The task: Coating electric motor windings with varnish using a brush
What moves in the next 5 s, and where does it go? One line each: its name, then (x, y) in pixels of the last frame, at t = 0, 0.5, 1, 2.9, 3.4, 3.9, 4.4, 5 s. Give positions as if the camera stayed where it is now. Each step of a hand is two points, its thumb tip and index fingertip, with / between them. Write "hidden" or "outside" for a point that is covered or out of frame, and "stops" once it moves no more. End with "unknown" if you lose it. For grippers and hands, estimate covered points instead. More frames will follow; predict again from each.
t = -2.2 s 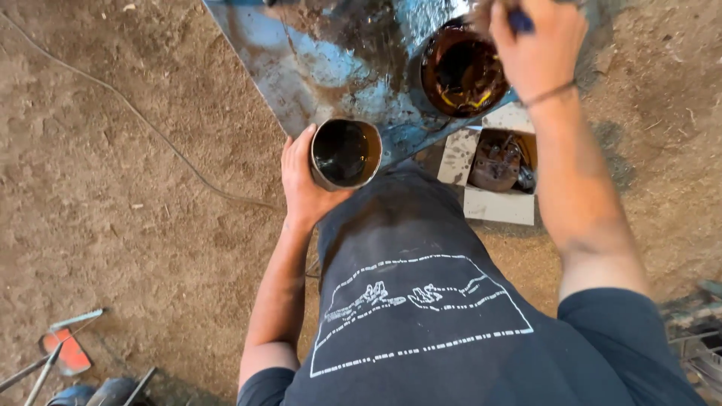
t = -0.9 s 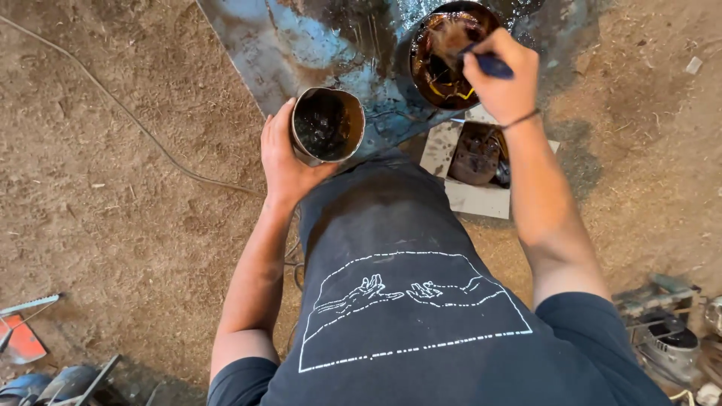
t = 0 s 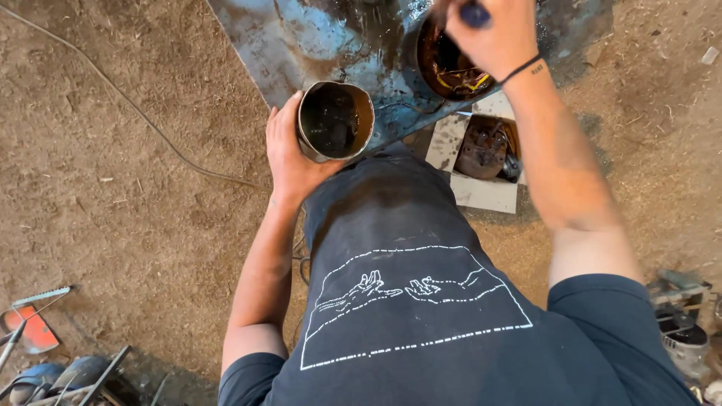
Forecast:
metal varnish can: (334, 122) (324, 123) (315, 127) (310, 121) (321, 116) (337, 118) (319, 81) (314, 75)
blue-handled paintbrush: (463, 14) (451, 20) (498, 51) (457, 31) (443, 61) (319, 122) (333, 81) (333, 58)
left hand: (348, 150)/(298, 98) (343, 152)/(289, 102) (335, 154)/(280, 107) (328, 151)/(279, 104) (339, 147)/(293, 94) (343, 156)/(326, 91) (329, 117)/(307, 57) (362, 155)/(357, 143)
right hand: (453, 4)/(450, 0) (440, 24)/(449, 27) (485, 50)/(501, 63) (453, 15)/(462, 30) (436, 39)/(452, 61) (329, 139)/(345, 118) (434, 168)/(438, 168) (444, 132)/(443, 127)

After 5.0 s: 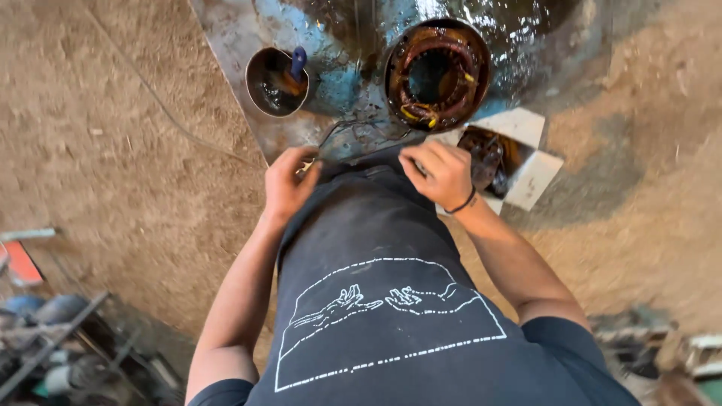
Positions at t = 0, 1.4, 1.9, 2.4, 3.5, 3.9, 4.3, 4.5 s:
black motor stator with copper windings: (437, 74) (434, 83) (442, 45) (454, 51) (431, 111) (439, 90) (440, 82) (441, 81)
power cord with white plug: (305, 168) (416, 130) stops
left hand: (324, 164)/(319, 152) (403, 96)/(403, 76) (423, 24)/(412, 2) (411, 117)/(411, 12) (411, 153)/(409, 59) (414, 89)/(414, 30) (419, 59)/(417, 17) (415, 52)/(409, 18)
right hand: (402, 158)/(402, 153) (459, 107)/(469, 92) (479, 16)/(479, 1) (465, 108)/(502, 14) (457, 149)/(464, 66) (468, 88)/(463, 35) (472, 58)/(461, 25) (474, 52)/(462, 23)

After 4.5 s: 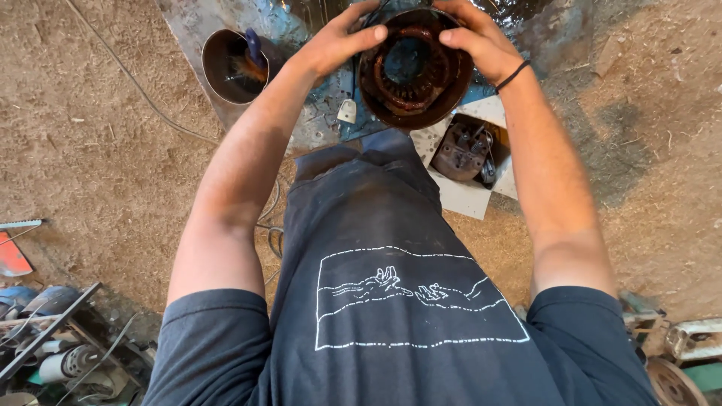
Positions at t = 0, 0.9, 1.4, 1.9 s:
black motor stator with copper windings: (414, 68) (413, 55) stops
left hand: (381, 37)/(378, 1) (380, 25)/outside (361, 56)/(359, 29) (256, 112)/(207, 51)
right hand: (444, 37)/(433, 5) (442, 22)/(432, 1) (478, 1)/outside (310, 126)/(322, 78)

